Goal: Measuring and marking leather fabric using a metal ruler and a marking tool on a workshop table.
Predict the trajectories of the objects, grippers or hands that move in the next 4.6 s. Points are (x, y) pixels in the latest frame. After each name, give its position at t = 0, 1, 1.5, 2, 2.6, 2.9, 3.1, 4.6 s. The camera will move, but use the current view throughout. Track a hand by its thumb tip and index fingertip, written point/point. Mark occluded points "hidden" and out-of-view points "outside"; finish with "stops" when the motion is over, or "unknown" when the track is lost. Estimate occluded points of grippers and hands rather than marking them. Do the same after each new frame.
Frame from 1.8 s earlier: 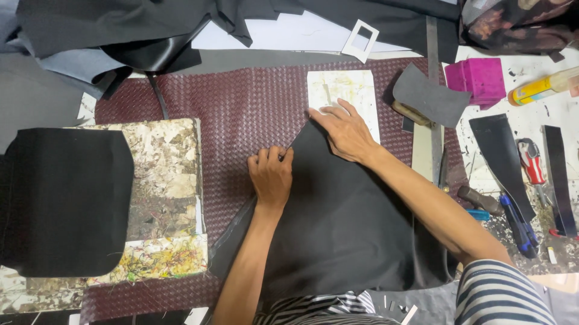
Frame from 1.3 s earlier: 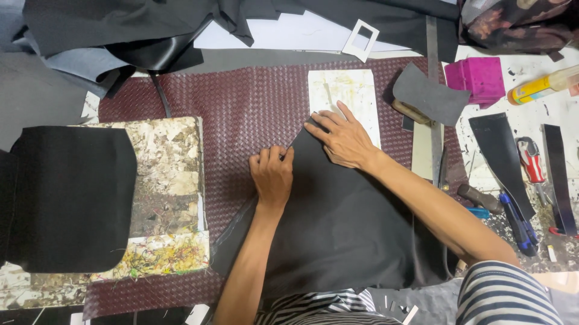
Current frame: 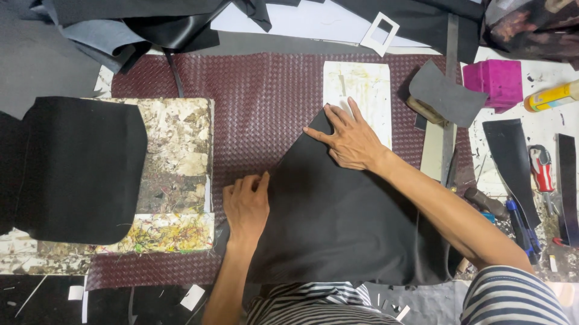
black fabric sheet with folded edge: (344, 215) (327, 213) (327, 213) (327, 214) (328, 220) (330, 220) (330, 217) (339, 209)
left hand: (263, 184)/(267, 176) (253, 193)/(261, 192) (254, 193)/(261, 191) (256, 194)/(262, 191) (257, 193)/(264, 184) (266, 188)/(275, 171) (271, 183)/(280, 165) (237, 196)/(239, 191)
right hand: (331, 147)/(303, 130) (331, 147)/(301, 130) (331, 148)/(303, 129) (325, 158)/(294, 140) (319, 169)/(286, 149) (319, 169)/(285, 150) (320, 169)/(286, 148) (300, 158)/(288, 150)

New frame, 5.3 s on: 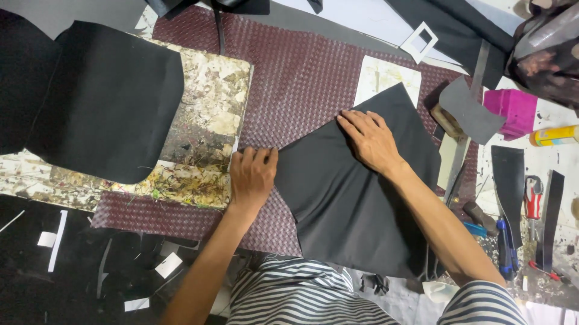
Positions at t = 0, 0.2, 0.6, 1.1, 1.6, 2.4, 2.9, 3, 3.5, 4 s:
left hand: (268, 156)/(273, 151) (266, 158)/(271, 152) (265, 156)/(268, 158) (260, 161)/(264, 163) (262, 162)/(264, 163) (278, 180)/(273, 178) (277, 179)/(273, 175) (277, 179)/(272, 175) (260, 191)/(261, 171) (299, 184)/(291, 153)
right hand: (349, 132)/(338, 119) (343, 133)/(331, 122) (340, 136)/(330, 126) (340, 137)/(330, 127) (339, 136)/(329, 125) (337, 154)/(315, 132) (326, 162)/(297, 141) (326, 164)/(294, 142) stops

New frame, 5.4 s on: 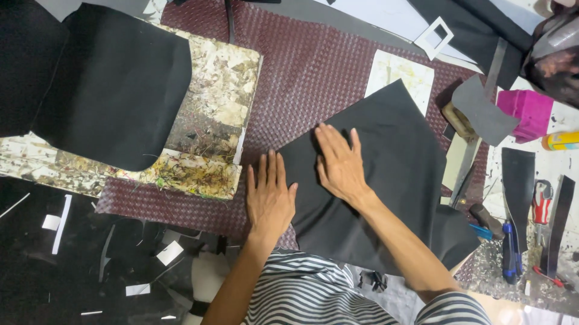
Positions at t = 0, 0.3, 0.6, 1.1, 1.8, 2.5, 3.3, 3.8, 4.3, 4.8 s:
black fabric sheet with folded edge: (375, 185) (373, 185) (374, 185) (375, 186) (373, 190) (354, 204) (353, 197) stops
left hand: (296, 183)/(279, 155) (302, 182)/(286, 153) (302, 179)/(286, 151) (303, 178)/(287, 152) (291, 196)/(268, 170) (280, 223)/(273, 195) (306, 200)/(287, 169) (309, 193)/(293, 161) (300, 203)/(280, 172) (286, 217)/(261, 188)
right hand: (319, 159)/(313, 132) (314, 157)/(306, 133) (308, 160)/(294, 138) (317, 154)/(316, 127) (307, 172)/(304, 146) (301, 202)/(293, 179) (317, 159)/(312, 131) (310, 162)/(300, 139) (298, 170)/(293, 143) (307, 163)/(309, 134)

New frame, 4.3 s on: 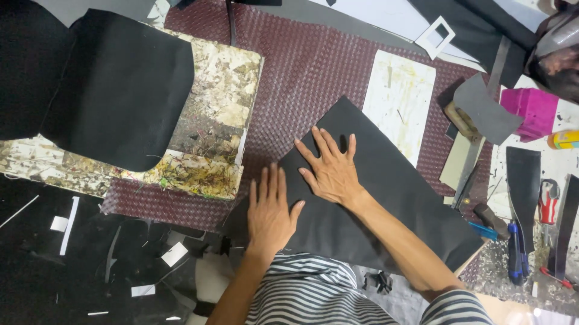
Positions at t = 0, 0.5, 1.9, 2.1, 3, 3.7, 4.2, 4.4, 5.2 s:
black fabric sheet with folded edge: (353, 195) (355, 195) (352, 195) (352, 194) (351, 194) (354, 199) (367, 207) (374, 215) (392, 229)
left hand: (302, 201)/(283, 170) (289, 216)/(264, 187) (330, 169)/(314, 137) (334, 160)/(322, 124) (320, 176)/(305, 136) (283, 210)/(264, 179) (263, 215)/(256, 192) (272, 217)/(265, 206) (311, 245)/(312, 232)
right hand: (301, 169)/(295, 142) (309, 162)/(312, 132) (345, 120)/(347, 96) (327, 144)/(319, 122) (338, 124)/(338, 98) (312, 164)/(310, 136) (327, 257)/(333, 239) (323, 262)/(329, 246) (289, 298)/(324, 241)

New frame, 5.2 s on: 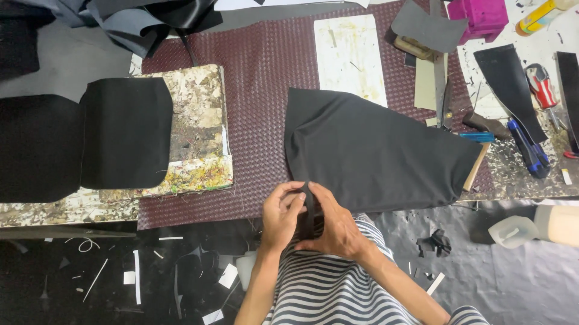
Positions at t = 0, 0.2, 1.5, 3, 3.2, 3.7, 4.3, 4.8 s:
black fabric sheet with folded edge: (366, 155) (369, 157) (397, 190) (289, 185) (283, 181) (184, 158) (250, 113) (244, 118)
left hand: (303, 196)/(302, 186) (306, 192)/(310, 178) (316, 238)/(336, 230) (159, 200)/(135, 181) (66, 208)/(52, 202) outside (301, 73)/(292, 51) (307, 123)/(292, 95)
right hand: (298, 245)/(310, 187) (308, 223)/(317, 193) (351, 223)/(331, 221) (413, 131)/(407, 124) (430, 117)/(429, 112) (322, 177)/(321, 176) (344, 168)/(352, 154) (342, 182)/(353, 163)

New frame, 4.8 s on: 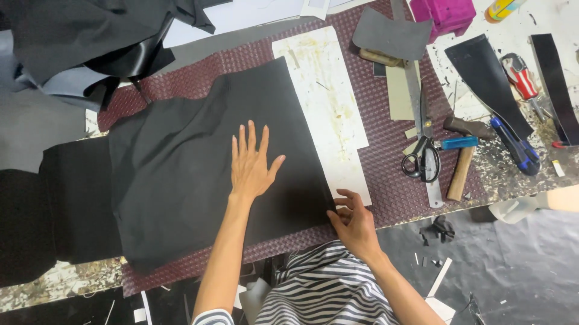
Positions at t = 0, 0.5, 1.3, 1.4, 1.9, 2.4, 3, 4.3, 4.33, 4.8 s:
black-handled scissors: (422, 146) (422, 146) (422, 146) (422, 146) (422, 146) (422, 146) (428, 131) (507, 138) stops
left hand: (285, 158)/(266, 129) (292, 169)/(268, 140) (302, 183)/(278, 154) (305, 189)/(282, 161) (307, 190)/(283, 161) (291, 193)/(288, 182) (299, 210)/(300, 204) stops
right hand: (332, 215)/(341, 192) (331, 223)/(332, 211) (332, 222)/(329, 213) (332, 222)/(328, 214) (335, 218)/(331, 210) (369, 208)/(370, 191) (418, 154)/(438, 129) (420, 166)/(441, 155) (420, 167)/(442, 155) (428, 160)/(431, 155)

